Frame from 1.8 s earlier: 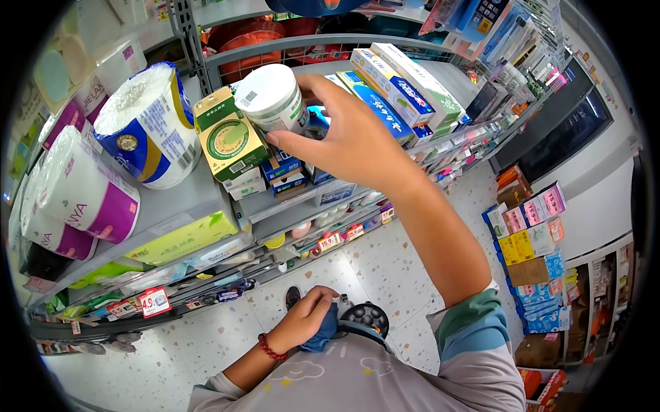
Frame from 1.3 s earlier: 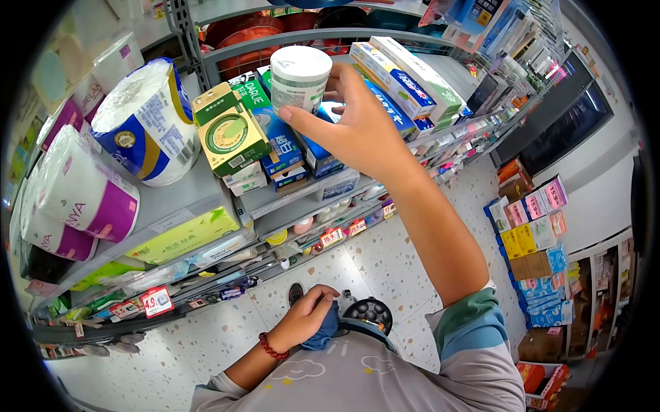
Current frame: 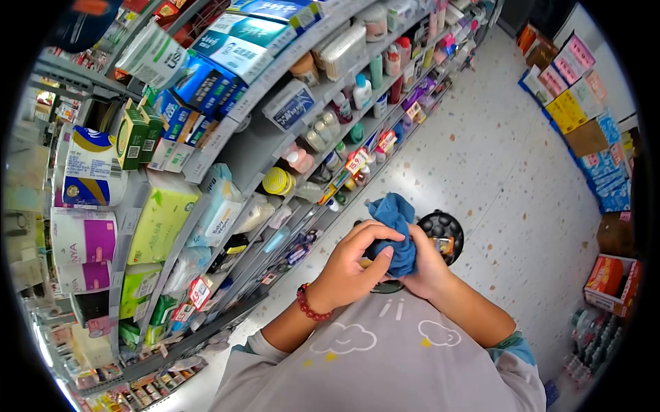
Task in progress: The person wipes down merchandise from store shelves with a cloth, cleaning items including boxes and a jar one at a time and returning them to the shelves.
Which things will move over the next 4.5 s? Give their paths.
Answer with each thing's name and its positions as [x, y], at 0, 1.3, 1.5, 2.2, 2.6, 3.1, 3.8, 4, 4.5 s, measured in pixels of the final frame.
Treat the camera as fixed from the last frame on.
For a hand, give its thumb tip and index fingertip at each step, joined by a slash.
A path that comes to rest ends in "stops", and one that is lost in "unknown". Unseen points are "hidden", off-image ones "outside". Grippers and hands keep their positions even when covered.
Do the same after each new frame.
white-lidded plastic jar: hidden hidden hidden hidden hidden [296, 203] [427, 342] hidden hidden
blue cloth: [393, 233] [447, 261] [439, 261] [437, 270] [437, 274] [446, 277] [446, 330] [469, 348] [490, 340]
left hand: [387, 251]/[397, 239] [254, 116]/[243, 115] [251, 130]/[231, 125] [274, 122]/[262, 100] [268, 116]/[248, 102] [305, 223]/[271, 195] [451, 346]/[442, 319] [459, 352]/[457, 330] [470, 349]/[482, 330]
right hand: [405, 222]/[380, 230] [452, 243]/[437, 240] [445, 245]/[431, 244] [451, 256]/[435, 255] [447, 268]/[434, 255] [458, 271]/[446, 257] [449, 346]/[461, 336] [464, 367]/[478, 361] [484, 353]/[495, 354]

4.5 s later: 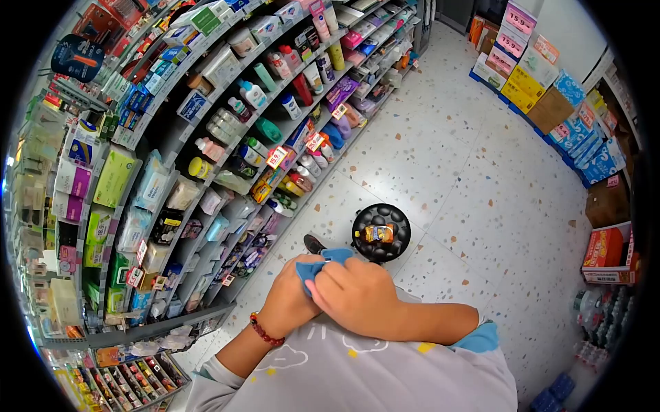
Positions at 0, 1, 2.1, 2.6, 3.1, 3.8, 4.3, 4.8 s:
white-lidded plastic jar: hidden [306, 288] hidden hidden hidden [297, 285] [284, 247] [319, 298]
blue cloth: [318, 266] [305, 266] [273, 284] [263, 290] [265, 275] [306, 272] [318, 252] [330, 261]
left hand: [331, 296]/[330, 266] [321, 292]/[314, 262] [316, 318]/[309, 290] [317, 315]/[311, 289] [318, 309]/[309, 285] [321, 294]/[305, 261] [292, 256]/[285, 227] [317, 328]/[307, 246]
right hand: [317, 286]/[334, 290] [305, 260]/[322, 265] [271, 306]/[287, 305] [279, 295]/[295, 296] [279, 281]/[298, 284] [289, 238]/[309, 243] [319, 257]/[327, 226] [330, 255]/[319, 240]

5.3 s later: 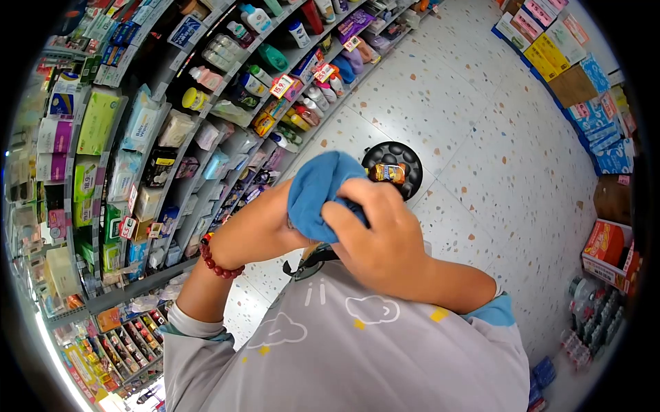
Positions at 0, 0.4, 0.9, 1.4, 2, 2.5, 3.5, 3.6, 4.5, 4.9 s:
white-lidded plastic jar: [324, 236] [317, 232] [319, 244] [316, 288] [323, 219] [310, 208] [263, 178] [278, 197] [284, 193] [273, 169]
blue cloth: [323, 194] [359, 200] [336, 201] [324, 233] [351, 173] [345, 177] [302, 180] [306, 177] [313, 180] [319, 171]
left hand: [330, 239]/[337, 179] [345, 238]/[333, 169] [342, 261]/[315, 147] [331, 285]/[347, 201] [302, 187]/[320, 174] [299, 184]/[313, 167] [257, 174]/[278, 157] [270, 182]/[282, 163] [288, 180]/[281, 158] [244, 160]/[280, 133]
right hand: [342, 226]/[328, 205] [358, 209]/[387, 196] [343, 223]/[347, 182] [333, 268]/[330, 251] [354, 201]/[361, 187] [335, 190]/[352, 176] [294, 193]/[310, 177] [298, 180]/[317, 163] [315, 173]/[332, 161] [316, 178]/[334, 165]

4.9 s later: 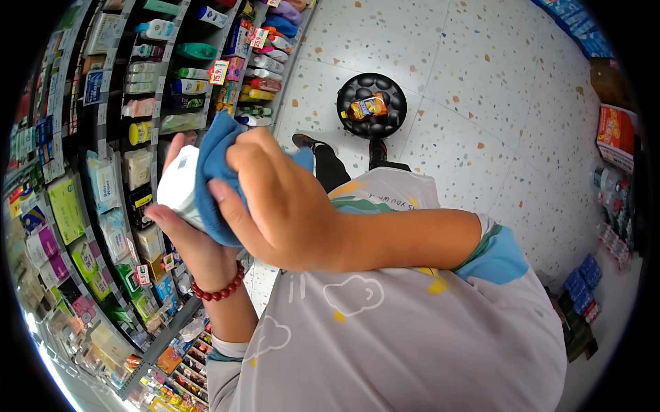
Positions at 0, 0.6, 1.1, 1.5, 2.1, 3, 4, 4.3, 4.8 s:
white-lidded plastic jar: [186, 188] [182, 175] [178, 178] [190, 171] [216, 154] [132, 133] [89, 152] [79, 167] [67, 166]
blue cloth: [219, 173] [218, 173] [212, 152] [222, 143] [263, 141] [187, 72] [162, 94] [159, 92] [151, 159]
left hand: [140, 207]/[186, 141] [155, 194]/[189, 155] [182, 197]/[197, 152] [152, 191]/[192, 139] [219, 166]/[184, 117] [180, 134]/[116, 84] [100, 160]/[78, 120] [93, 165]/[63, 131] [79, 170]/[54, 137]
right hand: [222, 180]/[232, 157] [217, 191]/[224, 165] [215, 181]/[223, 152] [226, 160]/[234, 126] [259, 116]/[262, 103] [197, 70]/[175, 93] [148, 110]/[155, 115] [162, 139]/[166, 132] [126, 161]/[128, 142]

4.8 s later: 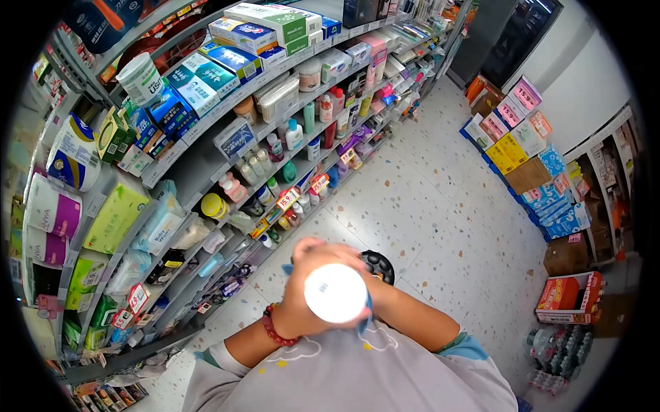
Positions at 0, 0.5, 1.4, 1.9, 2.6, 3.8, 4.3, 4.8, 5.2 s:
white-lidded plastic jar: [335, 293] [267, 242] [268, 242] [207, 38] [143, 62] hidden hidden hidden hidden
blue cloth: [365, 314] [353, 256] [230, 220] [238, 248] [251, 251] [241, 242] [318, 257] [365, 268] [328, 224]
clear plastic box with blue label: [235, 138] [235, 138] [235, 138] [235, 138] [235, 138] [235, 138] [235, 138] [227, 159] [308, 269]
left hand: [370, 313]/[347, 262] [231, 220]/[283, 219] [226, 241]/[252, 213] [232, 245]/[248, 227] [248, 247]/[259, 234] [224, 241]/[229, 231] [236, 183]/[222, 158] [232, 172]/[215, 161] [327, 284]/[313, 251]
right hand: [315, 292]/[300, 268] [341, 252]/[346, 218] [259, 262]/[273, 237] [186, 58]/[220, 26] [139, 75]/[150, 50] [288, 156]/[272, 151] [337, 248]/[334, 239] [392, 257]/[377, 250] [322, 284]/[332, 269]

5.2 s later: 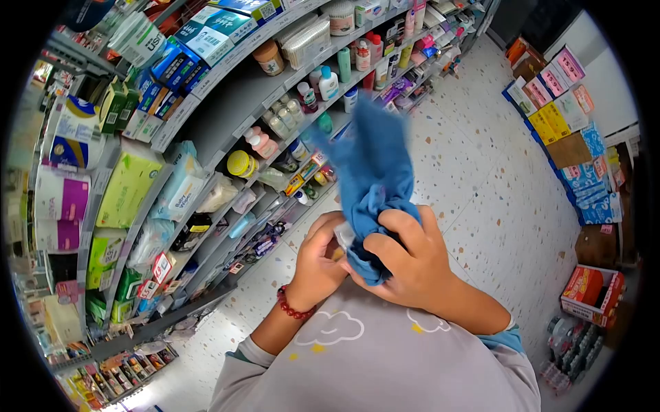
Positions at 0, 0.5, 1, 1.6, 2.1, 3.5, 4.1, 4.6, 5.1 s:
blue cloth: [371, 185] [385, 247] [363, 295] [405, 311] [424, 295] [439, 331] [424, 334] [449, 312] [435, 323]
clear plastic box with blue label: [344, 237] [355, 288] [345, 323] [371, 345] [372, 325] [409, 353] [391, 332] [401, 313] [408, 334]
left hand: [366, 255]/[352, 215] [366, 281]/[368, 252] [359, 321]/[350, 303] [378, 332]/[379, 316] [362, 336]/[351, 313] [413, 333]/[413, 327] [373, 312]/[398, 303] [378, 318]/[412, 291] [392, 326]/[416, 294]
right hand: [361, 259]/[375, 242] [371, 288]/[385, 292] [357, 331]/[370, 325] [390, 350]/[405, 352] [426, 284]/[429, 283] [437, 339]/[448, 333] [417, 346]/[429, 346] [427, 336]/[441, 337] [417, 354]/[430, 344]

